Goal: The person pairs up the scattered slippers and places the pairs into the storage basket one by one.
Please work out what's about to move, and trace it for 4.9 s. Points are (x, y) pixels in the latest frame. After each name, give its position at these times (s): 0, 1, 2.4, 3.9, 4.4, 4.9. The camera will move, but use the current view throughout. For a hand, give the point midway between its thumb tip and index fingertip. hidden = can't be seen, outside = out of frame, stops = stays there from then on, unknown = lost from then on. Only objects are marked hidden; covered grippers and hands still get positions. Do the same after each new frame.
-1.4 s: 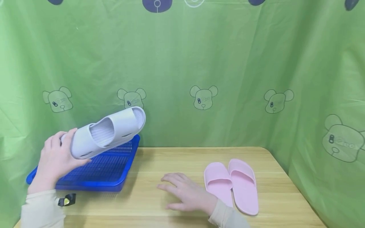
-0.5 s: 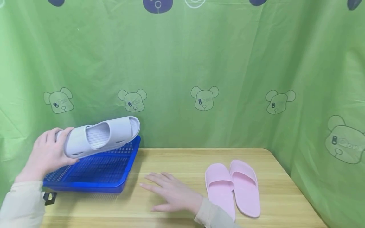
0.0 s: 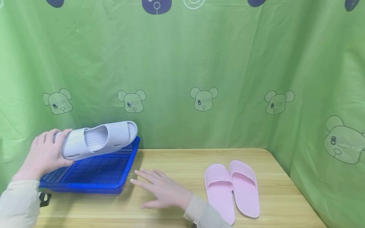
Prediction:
nested pair of gray slippers: (98, 141) (95, 146) (97, 153) (95, 152) stops
left hand: (83, 146) (80, 149) (88, 152) (90, 139) (82, 128) (80, 128)
right hand: (146, 193) (132, 186) (127, 185) unknown

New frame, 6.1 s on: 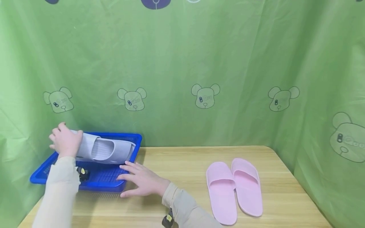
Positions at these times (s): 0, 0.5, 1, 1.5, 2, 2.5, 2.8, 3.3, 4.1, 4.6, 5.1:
left hand: (82, 127) (79, 127) (81, 126) (82, 126) (85, 127) (86, 128) (85, 130) (86, 132) (92, 136) (93, 133) (99, 129)

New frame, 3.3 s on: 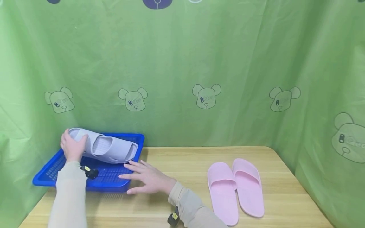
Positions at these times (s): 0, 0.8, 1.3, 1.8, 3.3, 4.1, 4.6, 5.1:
left hand: (87, 132) (93, 136) (94, 133) (100, 129) (116, 123) (127, 124) (133, 128) (140, 134)

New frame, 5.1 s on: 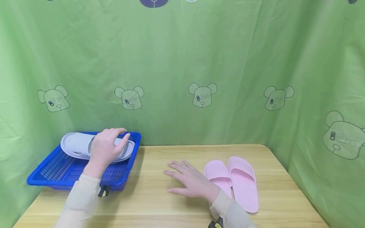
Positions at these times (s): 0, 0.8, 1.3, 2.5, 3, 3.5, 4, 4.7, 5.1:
left hand: (137, 133) (148, 140) (157, 147) (180, 163) (184, 165) (188, 168) (194, 171) (206, 171) (212, 170)
right hand: (175, 180) (186, 180) (192, 181) (207, 179) (217, 170) (225, 163) (233, 162) (239, 162) (241, 162)

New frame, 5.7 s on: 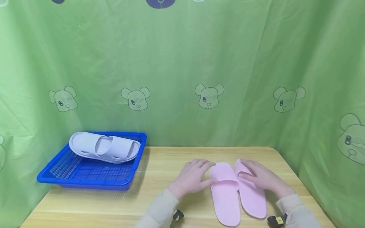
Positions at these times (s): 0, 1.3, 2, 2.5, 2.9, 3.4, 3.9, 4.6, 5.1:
pink slipper: (225, 193) (225, 193) (222, 195) (218, 196) (217, 197) (216, 195) (212, 191) (206, 184) (203, 180)
pink slipper: (251, 187) hidden hidden (246, 191) (245, 193) (243, 192) (242, 188) (240, 181) (239, 179)
left hand: (224, 170) (231, 172) (234, 176) (232, 177) (231, 177) (229, 175) (223, 170) (216, 163) (211, 159)

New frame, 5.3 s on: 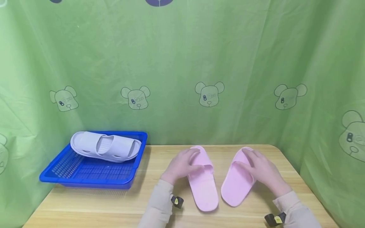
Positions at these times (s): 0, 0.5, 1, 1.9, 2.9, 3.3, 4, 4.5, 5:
pink slipper: (202, 177) (199, 175) (197, 170) (193, 164) stops
pink slipper: (240, 177) (239, 175) (238, 173) (238, 171) (238, 168) (237, 169) (233, 170) (232, 170) (228, 171)
left hand: (210, 157) (206, 154) (202, 151) (196, 147) (194, 148) (193, 149) stops
right hand: (248, 154) (250, 153) (251, 152) (254, 150) (256, 149) (257, 149) (256, 150) stops

